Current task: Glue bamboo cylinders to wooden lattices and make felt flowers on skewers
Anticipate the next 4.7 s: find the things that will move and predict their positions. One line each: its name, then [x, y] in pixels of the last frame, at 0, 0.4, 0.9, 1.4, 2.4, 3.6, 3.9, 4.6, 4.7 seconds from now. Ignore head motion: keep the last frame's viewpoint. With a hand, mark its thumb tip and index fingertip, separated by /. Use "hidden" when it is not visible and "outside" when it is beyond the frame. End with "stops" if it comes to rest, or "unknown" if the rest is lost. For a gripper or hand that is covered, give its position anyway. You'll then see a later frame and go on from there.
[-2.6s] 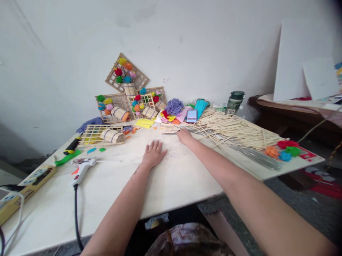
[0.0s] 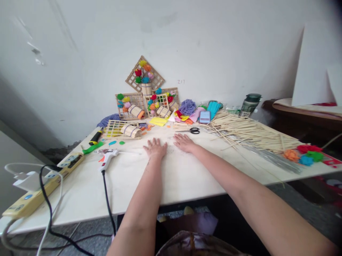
yellow and black utility knife: [97, 137] [97, 137] [97, 137] [97, 137] [97, 137] [98, 136] [98, 136] [99, 118] [118, 115]
left hand: [165, 142]/[158, 139] [162, 142]/[159, 138] [151, 138]/[153, 141] [156, 141]/[156, 140] [107, 164]/[100, 165] unknown
right hand: [174, 142]/[173, 137] [169, 149]/[167, 142] [170, 147]/[168, 149] [171, 147]/[168, 148] [172, 145]/[176, 151] [170, 149]/[174, 156] [170, 150]/[174, 156] [171, 145]/[172, 150] [170, 143]/[170, 146]

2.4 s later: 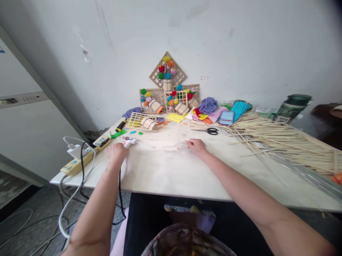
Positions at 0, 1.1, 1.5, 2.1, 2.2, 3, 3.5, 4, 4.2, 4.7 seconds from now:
yellow and black utility knife: [121, 125] [122, 124] [122, 124] [125, 108] [140, 108] [193, 138] [179, 156] [189, 146] [187, 148] [189, 149]
right hand: [186, 141]/[189, 148] [183, 145]/[186, 152] [183, 146]/[186, 152] [185, 142]/[185, 147] [184, 140]/[183, 142] [191, 138]/[188, 141] [183, 163]/[179, 154] [192, 152]/[193, 148] [191, 154]/[191, 150] [195, 153]/[195, 149]

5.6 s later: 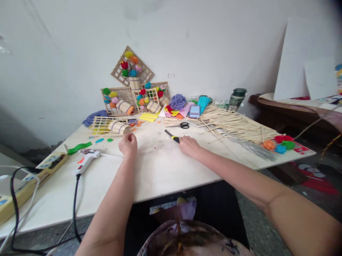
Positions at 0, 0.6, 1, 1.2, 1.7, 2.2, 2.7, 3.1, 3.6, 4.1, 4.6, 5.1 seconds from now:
yellow and black utility knife: [176, 139] [176, 137] [178, 131] [180, 132] [182, 130] [184, 127] [187, 123] [171, 150] [168, 153] [171, 142] [161, 144] [160, 154]
right hand: [181, 141]/[182, 140] [178, 140]/[179, 139] [181, 135]/[181, 134] [182, 136]/[183, 135] [186, 133]/[187, 133] unknown

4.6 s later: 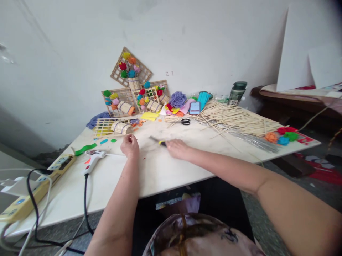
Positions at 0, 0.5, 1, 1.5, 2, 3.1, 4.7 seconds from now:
yellow and black utility knife: [164, 144] [163, 154] [167, 147] [179, 144] [190, 145] [194, 151] [173, 155]
right hand: [170, 148]/[167, 146] [174, 150]/[171, 148] [176, 148]/[174, 146] [184, 151]/[181, 148] [196, 153]/[192, 151] [205, 151]/[201, 148] [179, 163]/[176, 160]

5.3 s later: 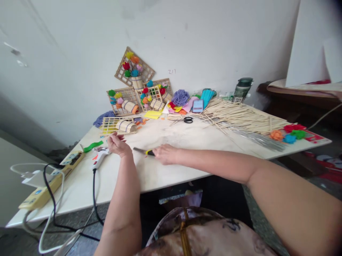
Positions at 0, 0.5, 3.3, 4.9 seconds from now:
yellow and black utility knife: [151, 153] [167, 129] [91, 138] [91, 138]
left hand: [112, 136]/[117, 132] [121, 133]/[126, 131] [136, 110]/[135, 110] [194, 131]/[186, 126]
right hand: [160, 154]/[156, 152] [171, 136]/[169, 135] [162, 142]/[162, 135] [172, 110]/[173, 114]

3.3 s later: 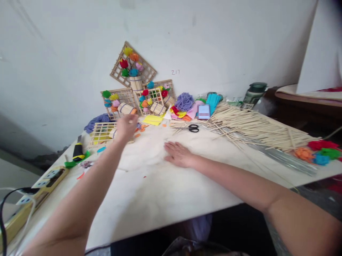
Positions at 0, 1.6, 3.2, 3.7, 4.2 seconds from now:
left hand: [134, 118]/[133, 118] [202, 144]/[192, 136] [255, 171]/[253, 180] [243, 170]/[246, 164] unknown
right hand: [165, 158]/[164, 147] [177, 118]/[176, 122] [212, 131]/[214, 134] [188, 126]/[186, 125] [200, 151]/[187, 141]

